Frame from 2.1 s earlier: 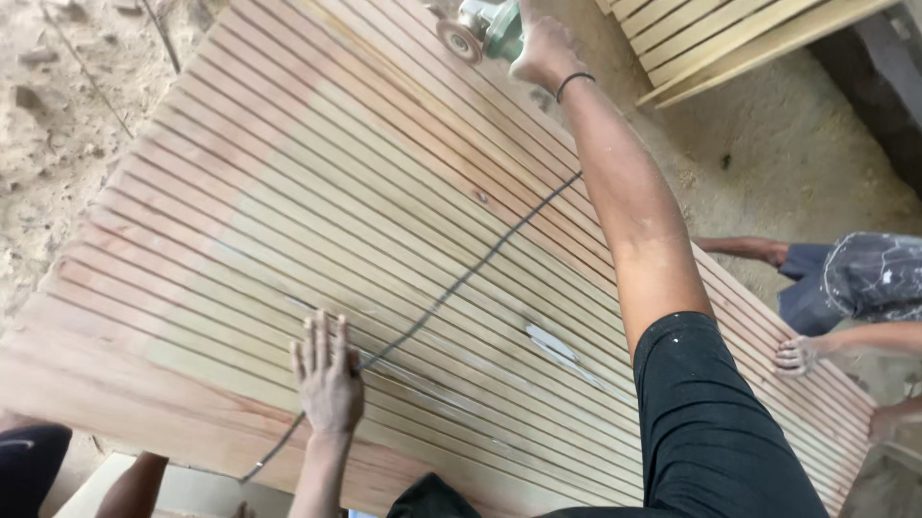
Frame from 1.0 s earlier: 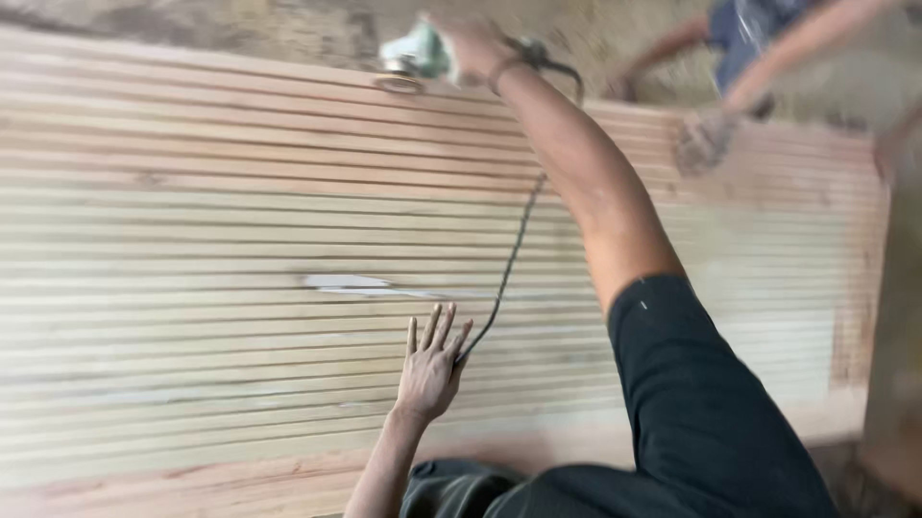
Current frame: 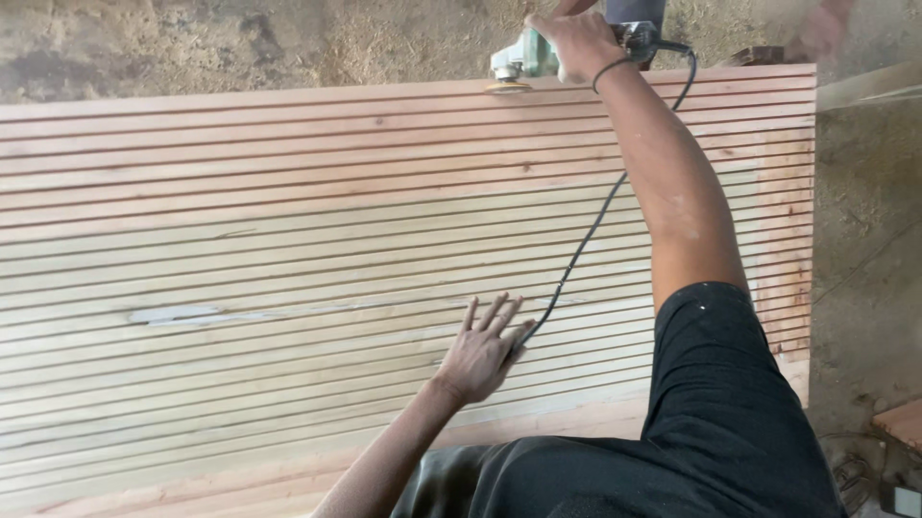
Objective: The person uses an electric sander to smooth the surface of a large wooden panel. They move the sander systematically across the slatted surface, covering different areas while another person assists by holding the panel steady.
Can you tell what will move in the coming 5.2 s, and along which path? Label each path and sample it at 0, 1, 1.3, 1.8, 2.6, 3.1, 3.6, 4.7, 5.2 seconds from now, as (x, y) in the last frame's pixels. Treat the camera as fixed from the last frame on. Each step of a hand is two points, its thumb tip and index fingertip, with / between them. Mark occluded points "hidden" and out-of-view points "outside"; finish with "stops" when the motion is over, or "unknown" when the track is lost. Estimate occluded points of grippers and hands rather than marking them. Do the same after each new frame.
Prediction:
green electric disc sander: (555, 50) (495, 86) (296, 103) outside outside outside outside outside (140, 84)
black power cord: (598, 223) (432, 273) (280, 301) outside outside outside outside outside (184, 252)
left hand: (527, 349)/(533, 320) (343, 330)/(331, 305) (200, 382)/(166, 361) outside outside outside outside outside (177, 366)/(165, 332)
right hand: (567, 75)/(529, 18) (501, 126)/(496, 47) (319, 137)/(290, 76) outside outside outside outside outside (166, 101)/(93, 40)

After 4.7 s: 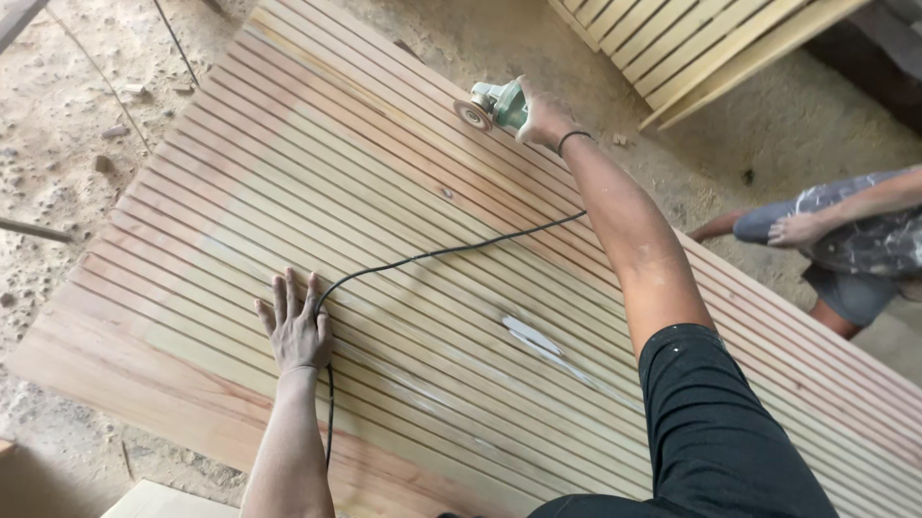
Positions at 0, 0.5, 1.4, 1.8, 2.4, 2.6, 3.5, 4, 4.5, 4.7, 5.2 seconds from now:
green electric disc sander: (511, 111) (629, 189) (875, 349) outside (731, 464) (644, 457) (145, 285) (107, 269) (131, 274) (196, 307) (386, 404)
black power cord: (425, 255) (586, 307) (896, 504) (892, 511) (590, 463) (455, 442) (313, 461) (317, 460) (307, 446) (333, 461) outside
left hand: (323, 313)/(315, 276) (520, 384)/(530, 352) outside outside outside outside outside outside outside outside outside
right hand: (518, 142)/(518, 81) (633, 207)/(631, 154) (873, 362)/(871, 324) outside (718, 469)/(722, 441) (629, 471)/(634, 441) (157, 312)/(117, 236) (131, 295)/(80, 220) (155, 301)/(111, 228) (219, 332)/(178, 261) (401, 429)/(375, 361)

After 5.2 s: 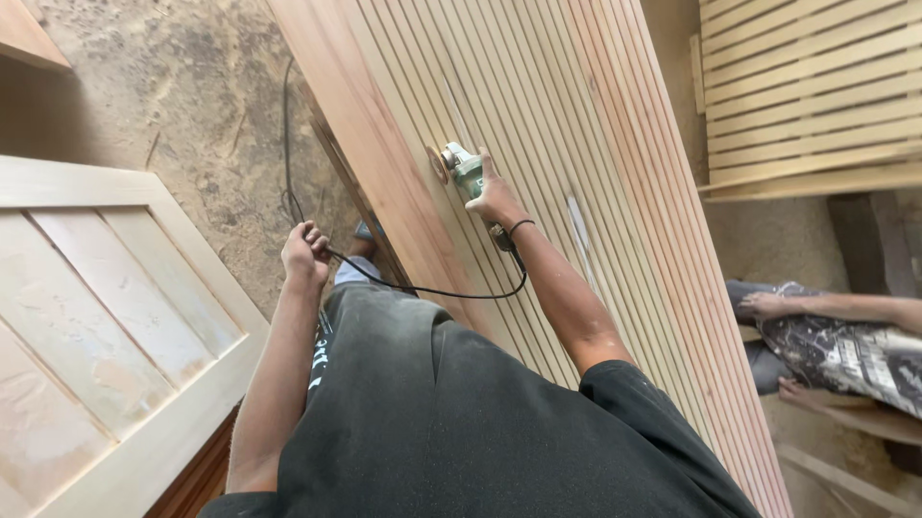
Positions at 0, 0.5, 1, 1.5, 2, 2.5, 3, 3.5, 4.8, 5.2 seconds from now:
green electric disc sander: (471, 181) (522, 298) (565, 395) (601, 477) (589, 388) (460, 99) outside outside (488, 194) (519, 257)
black power cord: (432, 291) (506, 382) (529, 441) (546, 465) (496, 398) (396, 249) (351, 162) (354, 159) (429, 294) (471, 345)
left hand: (305, 221)/(309, 224) (366, 294)/(370, 297) (445, 342)/(451, 358) (512, 404)/(516, 409) (439, 296)/(446, 259) (252, 228)/(245, 203) (217, 218)/(212, 197) (218, 202)/(212, 181) (313, 256)/(313, 229) (371, 300)/(385, 268)
right hand: (469, 205)/(486, 146) (518, 317)/(532, 264) (566, 419)/(573, 366) (611, 499)/(604, 442) (574, 403)/(607, 359) (451, 126)/(476, 64) outside outside (485, 219)/(501, 159) (515, 280)/(530, 224)

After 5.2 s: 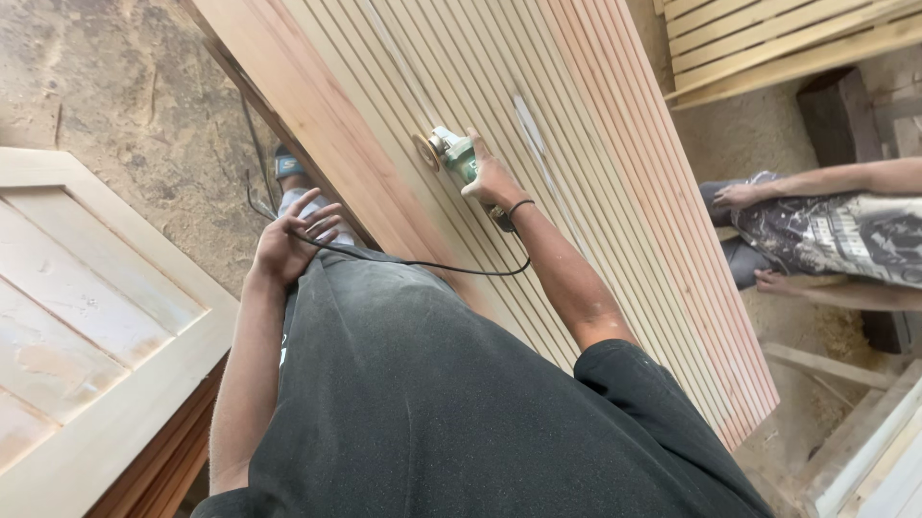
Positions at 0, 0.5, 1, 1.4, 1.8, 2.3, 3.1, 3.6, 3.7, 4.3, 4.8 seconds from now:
green electric disc sander: (467, 165) (512, 239) (550, 308) (591, 356) (546, 275) outside outside outside outside (408, 52) (484, 179)
black power cord: (425, 263) (484, 328) (503, 365) (510, 368) (467, 328) (314, 134) (255, 40) (275, 61) (289, 78) (359, 185) (430, 260)
left hand: (302, 225)/(315, 192) (393, 278)/(409, 262) (460, 293)/(466, 286) (455, 307)/(460, 292) (374, 215)/(389, 220) (127, 130)/(137, 103) (87, 118)/(105, 99) (91, 102)/(109, 82) (102, 102)/(122, 82) (201, 149)/(221, 128) (301, 205)/(320, 191)
right hand: (466, 192)/(473, 126) (515, 265)/(518, 206) (554, 332)/(558, 278) (602, 378)/(588, 329) (535, 294)/(557, 238) outside outside outside outside (410, 82)/(416, 8) (489, 205)/(495, 142)

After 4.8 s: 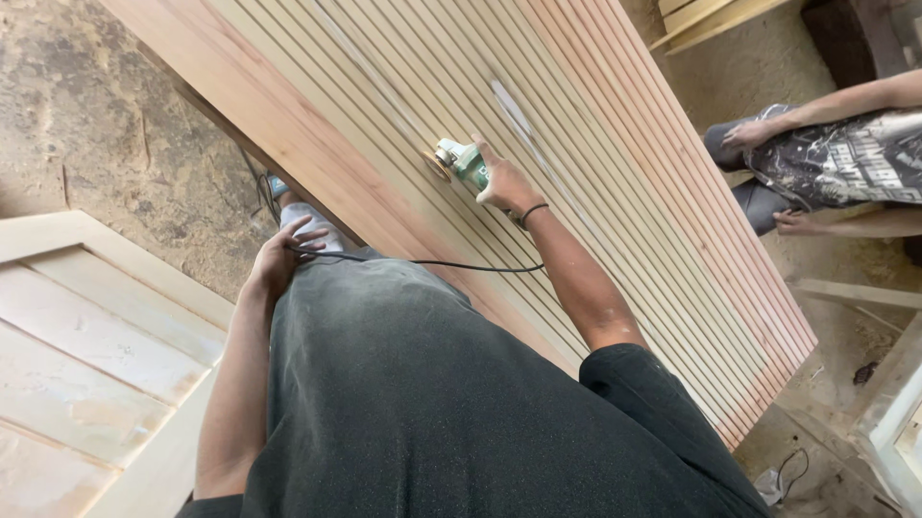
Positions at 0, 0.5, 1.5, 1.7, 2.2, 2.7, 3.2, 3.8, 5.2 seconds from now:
green electric disc sander: (473, 171) (546, 251) (536, 233) (454, 152) outside outside outside outside (533, 220)
black power cord: (432, 262) (499, 317) (459, 268) (404, 229) (251, 126) (230, 77) (230, 64) (322, 155) (476, 295)
left hand: (297, 232)/(313, 213) (416, 253)/(429, 250) (364, 191)/(361, 162) (293, 154)/(288, 125) (78, 163)/(86, 134) (94, 157)/(107, 132) (83, 144)/(96, 118) (167, 159)/(179, 127) (385, 243)/(379, 192)
right hand: (482, 197)/(477, 132) (550, 276)/(548, 218) (534, 258)/(542, 205) (449, 181)/(462, 114) outside outside outside (342, 21)/outside (541, 246)/(536, 188)

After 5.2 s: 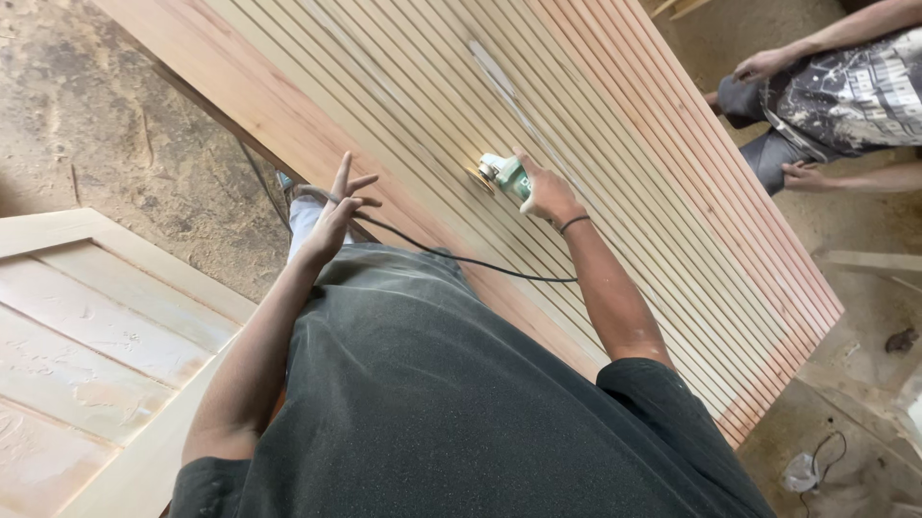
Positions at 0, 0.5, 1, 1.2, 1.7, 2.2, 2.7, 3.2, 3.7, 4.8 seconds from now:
green electric disc sander: (516, 183) (587, 250) (542, 203) (480, 138) outside outside outside outside outside (447, 84)
black power cord: (454, 258) (511, 284) (449, 255) (410, 230) (297, 127) (257, 55) (249, 21) (267, 47) (292, 71) (396, 187)
left hand: (355, 205)/(347, 154) (444, 229)/(456, 183) (381, 185)/(383, 155) (350, 155)/(347, 123) (200, 33)/outside outside outside outside outside (342, 134)/(342, 106)
right hand: (526, 209)/(517, 148) (598, 270)/(582, 220) (535, 226)/(551, 167) (470, 166)/(490, 100) outside outside outside outside outside (457, 116)/(446, 45)

